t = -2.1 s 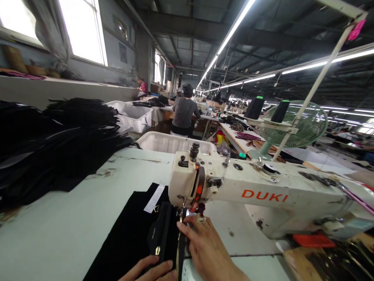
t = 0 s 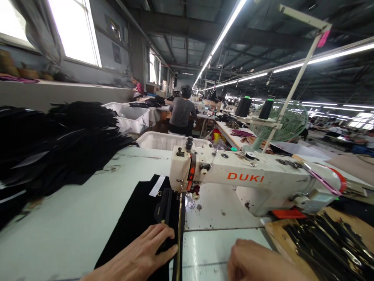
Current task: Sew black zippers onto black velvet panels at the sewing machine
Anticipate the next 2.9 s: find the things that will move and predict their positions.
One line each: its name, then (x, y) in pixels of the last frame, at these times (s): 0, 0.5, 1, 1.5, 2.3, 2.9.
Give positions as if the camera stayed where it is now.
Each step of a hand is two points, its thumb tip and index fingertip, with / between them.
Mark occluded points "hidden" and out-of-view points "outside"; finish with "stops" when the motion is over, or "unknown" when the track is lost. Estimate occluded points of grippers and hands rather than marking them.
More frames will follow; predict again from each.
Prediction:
black velvet panel with white label and leather tab: (140, 219) (143, 209) (146, 201) (147, 197) (148, 198) (149, 193)
black zipper with gold teeth: (179, 233) (180, 223) (179, 212) (179, 212) (180, 213) (179, 207)
right hand: (219, 270)/outside (184, 231)/(175, 220) (186, 218)/(176, 208) (192, 218)/(180, 214) (192, 239)/(197, 250) (181, 221)/(177, 214)

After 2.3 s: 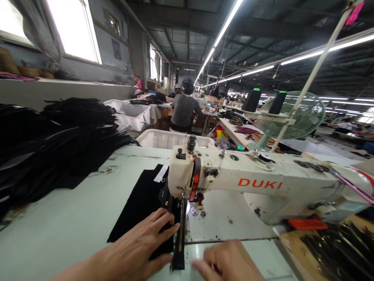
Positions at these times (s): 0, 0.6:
left hand: (168, 257)/(181, 232) (171, 243)/(185, 227)
right hand: (196, 254)/(201, 267) (183, 231)/(178, 223)

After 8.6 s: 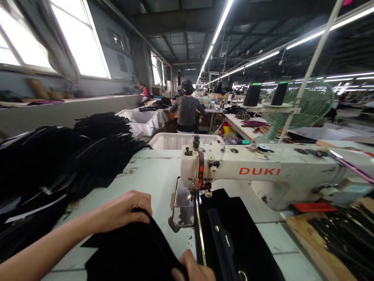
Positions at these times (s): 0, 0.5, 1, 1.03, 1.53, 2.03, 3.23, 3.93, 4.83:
black velvet panel with white label and leather tab: (237, 238) (237, 238) (236, 221) (235, 220) (229, 214) (230, 216) (228, 211) (227, 209) (226, 204)
black zipper with gold teeth: (200, 234) (200, 231) (200, 229) (200, 228) (196, 222) (196, 222) (195, 217) (194, 216) (196, 213)
plain black velvet panel: (131, 251) (163, 230) (161, 224) (161, 224) (163, 216) (163, 216) (163, 211) (162, 212) (164, 208)
left hand: (154, 219)/(151, 223) (180, 204)/(190, 203) (182, 228)/(187, 213) (182, 228)/(188, 213) (185, 225)/(198, 208) (188, 228)/(197, 213) (185, 228)/(196, 206) (183, 229)/(196, 207) (186, 222)/(196, 198)

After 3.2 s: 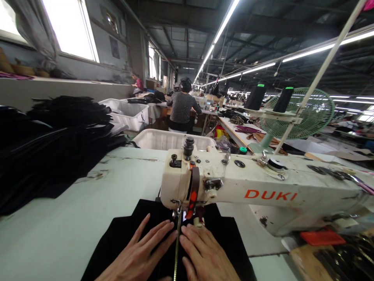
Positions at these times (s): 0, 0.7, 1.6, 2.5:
black velvet panel with white label and leather tab: (221, 240) (221, 239) (220, 233) (230, 280)
black zipper with gold teeth: (176, 251) (176, 251) (178, 247) outside
plain black velvet panel: (130, 244) (129, 244) (132, 238) outside
left hand: (160, 270)/(179, 236) (158, 270)/(179, 236) (163, 260)/(181, 223) outside
right hand: (184, 254)/(179, 237) (183, 253)/(178, 234) (188, 242)/(178, 226) outside

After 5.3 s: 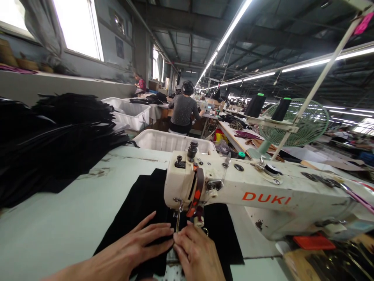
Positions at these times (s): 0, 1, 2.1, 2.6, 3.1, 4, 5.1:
black velvet panel with white label and leather tab: (216, 225) (215, 221) (215, 219) (216, 216) (216, 216) (215, 215) (216, 211)
plain black velvet panel: hidden (142, 207) (143, 206) (142, 207) (141, 205) (143, 203) (145, 194)
right hand: (180, 242)/(172, 245) (181, 229)/(178, 227) (184, 225)/(183, 216) (184, 208)/(183, 203) (181, 227)/(177, 225) (179, 223)/(179, 226) (186, 222)/(182, 225)

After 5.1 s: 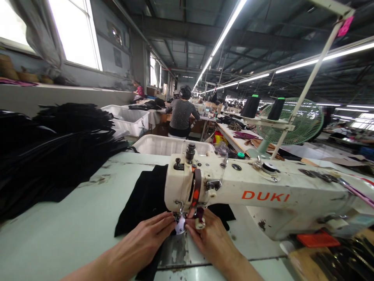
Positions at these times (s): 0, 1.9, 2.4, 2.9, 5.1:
left hand: (160, 234)/(183, 225) (140, 247)/(146, 217) outside outside/(13, 254) outside/(142, 260)

